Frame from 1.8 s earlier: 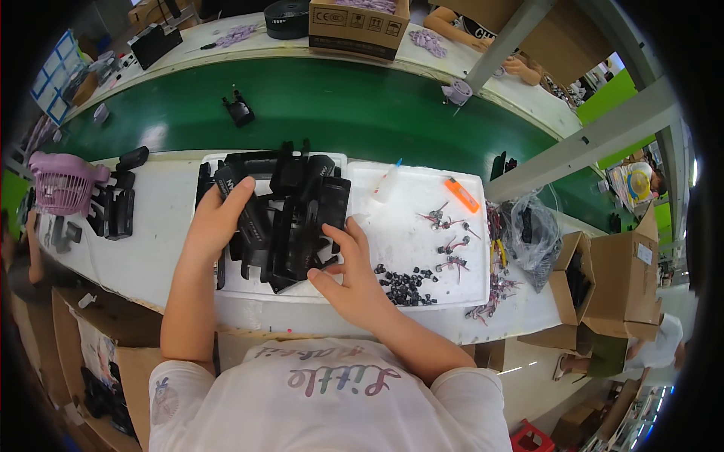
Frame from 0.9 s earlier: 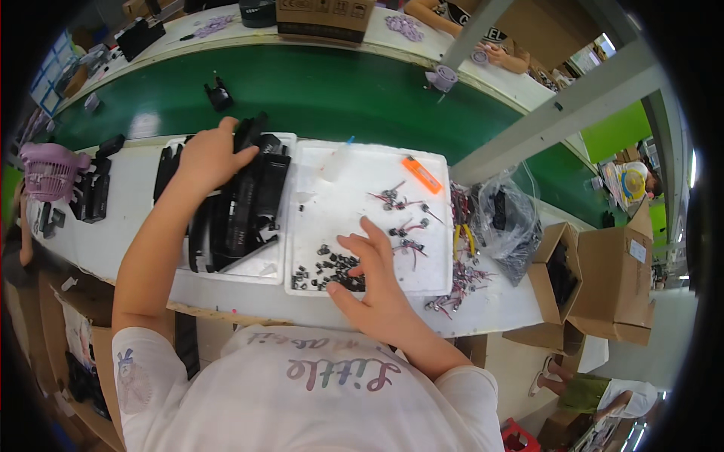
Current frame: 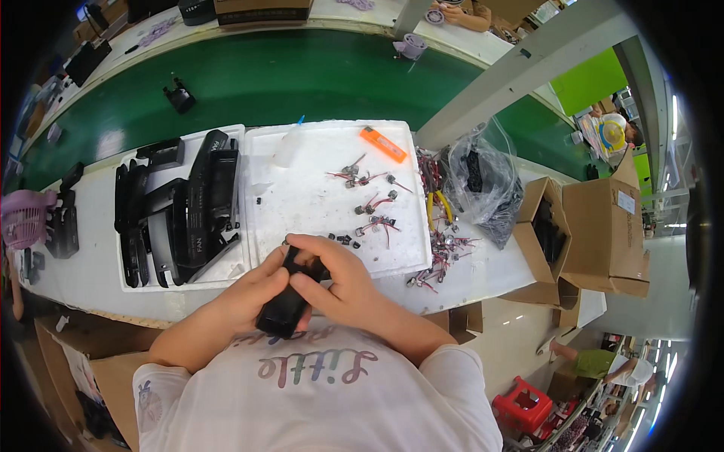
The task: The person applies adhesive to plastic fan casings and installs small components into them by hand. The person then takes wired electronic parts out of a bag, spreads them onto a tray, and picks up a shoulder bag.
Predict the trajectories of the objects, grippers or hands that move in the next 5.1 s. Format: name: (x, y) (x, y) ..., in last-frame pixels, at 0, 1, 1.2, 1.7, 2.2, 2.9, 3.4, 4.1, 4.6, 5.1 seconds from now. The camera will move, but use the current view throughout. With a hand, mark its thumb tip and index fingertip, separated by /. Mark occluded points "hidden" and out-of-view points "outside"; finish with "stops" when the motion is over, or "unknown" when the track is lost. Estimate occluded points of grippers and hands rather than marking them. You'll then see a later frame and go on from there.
short black pronged fan casing: (290, 296) (267, 291) (274, 293) (275, 292) (280, 293) (258, 291) (267, 287) (266, 290) (274, 292) (273, 293)
handful of small black caps: hidden hidden hidden (477, 172) (482, 177) (317, 212) (312, 219) hidden hidden hidden
left hand: (278, 265)/(304, 250) (245, 257)/(287, 262) (254, 258)/(291, 262) (258, 258)/(290, 262) (265, 259)/(293, 263) (235, 254)/(279, 261) (245, 252)/(283, 257) (248, 254)/(281, 261) (257, 253)/(288, 263) (259, 257)/(287, 264)
right hand: (299, 276)/(297, 234) (466, 164)/(479, 167) (461, 156)/(478, 160) (470, 151)/(471, 162) (488, 147)/(482, 160) (301, 220)/(319, 215) (301, 260)/(293, 222) (467, 162)/(477, 171) (458, 150)/(463, 151) (486, 141)/(484, 152)

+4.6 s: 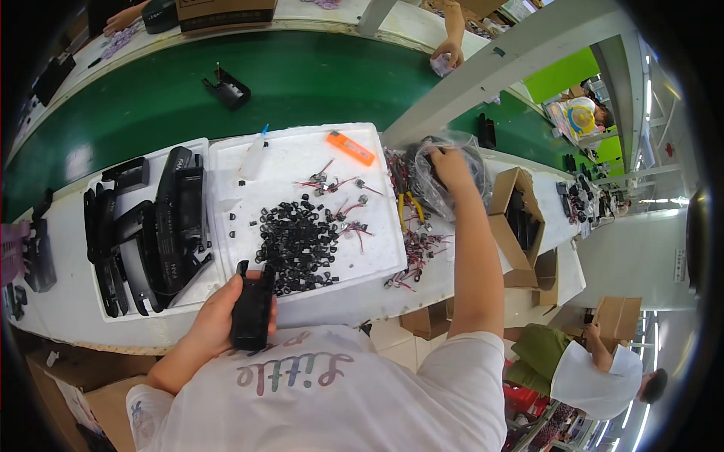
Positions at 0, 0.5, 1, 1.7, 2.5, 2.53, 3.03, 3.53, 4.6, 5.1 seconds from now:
handful of small black caps: hidden (454, 169) (398, 209) (270, 227) hidden hidden hidden hidden hidden hidden
yellow-handled pliers: (408, 202) (408, 202) (408, 202) (408, 202) (403, 207) (403, 207) (528, 187) hidden (515, 222) (515, 222)
left hand: (231, 271)/(264, 278) (234, 275)/(263, 278) (231, 276)/(260, 280) (227, 270)/(258, 272) (225, 265)/(260, 273) (225, 264)/(261, 273) (221, 268)/(255, 273) (226, 267)/(261, 273) (218, 270)/(249, 272) (223, 271)/(255, 277)
right hand: (428, 147)/(433, 146) (457, 137)/(455, 148) (393, 173)/(388, 191) (277, 262)/(275, 233) (401, 182)/(408, 181) (404, 181)/(411, 180) (538, 180)/(535, 178) (506, 191)/(507, 186) (386, 165)/(382, 143) (381, 162)/(381, 147)

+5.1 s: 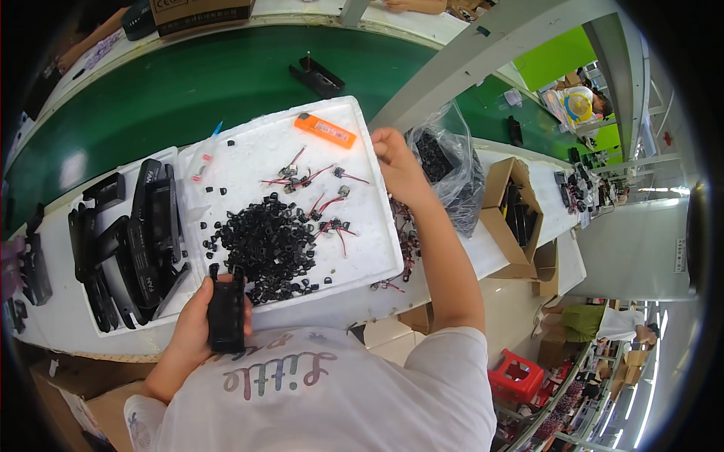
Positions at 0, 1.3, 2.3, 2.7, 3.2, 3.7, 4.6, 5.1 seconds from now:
bunch of red-wired components: hidden hidden (403, 170) (345, 191) (326, 195) stops
right hand: (364, 156)/(365, 140) (364, 194)/(367, 158) (394, 184)/(397, 172) (334, 218)/(329, 176) (391, 176)/(382, 155) (367, 170)/(356, 151) (369, 154)/(372, 150) (396, 174)/(396, 173)

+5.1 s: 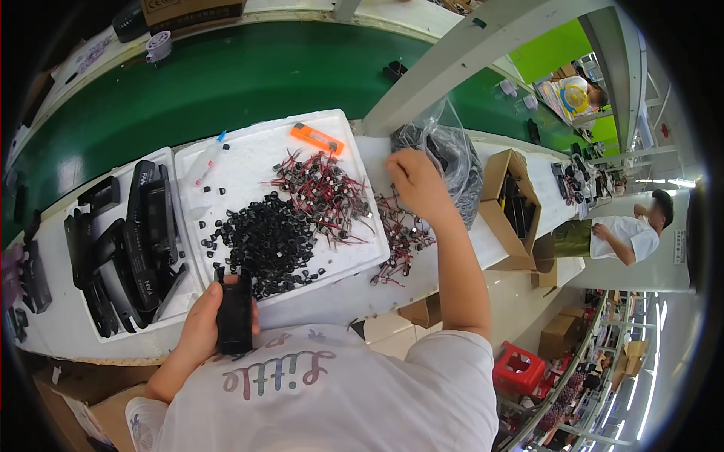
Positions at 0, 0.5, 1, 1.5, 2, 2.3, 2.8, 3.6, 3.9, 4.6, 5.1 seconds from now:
short black pronged fan casing: (234, 314) (236, 315) (236, 314) (244, 317) (295, 303) (295, 304) (337, 295) (330, 298) (325, 298) (323, 301) (334, 302)
bunch of red-wired components: (402, 237) (402, 237) (402, 237) (402, 237) (402, 237) (402, 237) (402, 237) (417, 231) (405, 225) (390, 227) (283, 207)
left hand: (212, 280)/(239, 279) (211, 280)/(240, 279) (213, 280)/(240, 278) (258, 337)/(253, 293) (287, 301)/(303, 278) (289, 303)/(300, 279) (326, 295)/(342, 271) (321, 294)/(335, 272) (312, 294)/(330, 276) (311, 298)/(328, 280) (323, 295)/(336, 278)
right hand: (393, 169)/(393, 168) (432, 166)/(433, 157) (397, 186)/(386, 165) (378, 196)/(368, 178) (377, 197)/(363, 175) (376, 197)/(358, 169) (372, 198)/(356, 169) (345, 272)/(335, 221) (364, 241)/(362, 215) (388, 214)/(385, 196) (275, 239)/(266, 202)

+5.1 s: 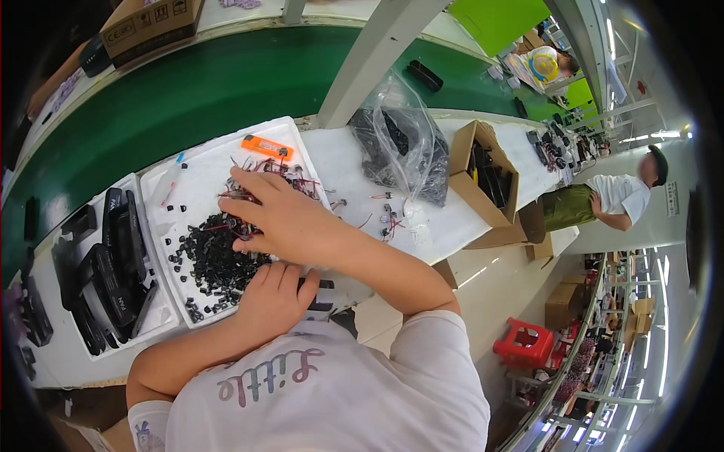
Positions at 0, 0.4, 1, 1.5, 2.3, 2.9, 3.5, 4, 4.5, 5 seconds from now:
short black pronged fan casing: (310, 295) (308, 294) (307, 296) (303, 293) (297, 301) (299, 303) stops
bunch of red-wired components: (247, 209) (262, 215) hidden hidden hidden hidden hidden hidden hidden hidden
small bunch of red-wired components: (382, 221) (382, 221) (361, 240) (351, 234) (338, 229) (335, 204) (351, 190) (294, 201) hidden hidden
left hand: (299, 289)/(309, 271) (296, 293)/(307, 272) (295, 295)/(307, 274) (291, 294)/(302, 271) (287, 301)/(300, 279) stops
right hand: (242, 240)/(228, 206) (390, 197)/(402, 193) (362, 284)/(368, 223) (347, 250)/(333, 208) (340, 236)/(331, 224) (330, 211)/(332, 192) (334, 186)/(345, 187) (296, 216)/(296, 180) (327, 219)/(321, 196) (338, 198)/(343, 190)

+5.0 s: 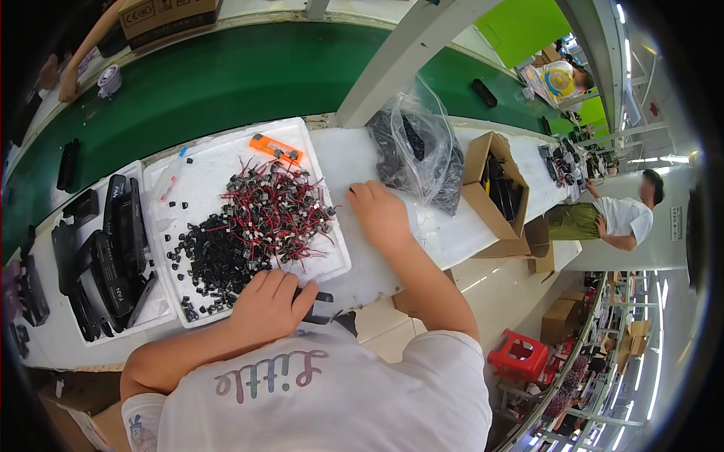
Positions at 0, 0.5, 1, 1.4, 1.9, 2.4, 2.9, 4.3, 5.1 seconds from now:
short black pronged fan casing: (307, 306) (309, 304) (320, 298) stops
clear plastic bag of black parts: (416, 150) (416, 150) (416, 150) (423, 137) (428, 135) (431, 135) (427, 137) (417, 147) (411, 153)
left hand: (297, 303)/(309, 283) (299, 301)/(311, 282) (309, 296)/(322, 277) unknown
right hand: (351, 199)/(357, 192) (379, 206)/(382, 205) (311, 203)/(311, 189) (383, 173)/(391, 162) (395, 161)/(403, 160) (404, 167)/(409, 159) (399, 159)/(408, 157) (381, 162)/(381, 159) (397, 150)/(396, 153)

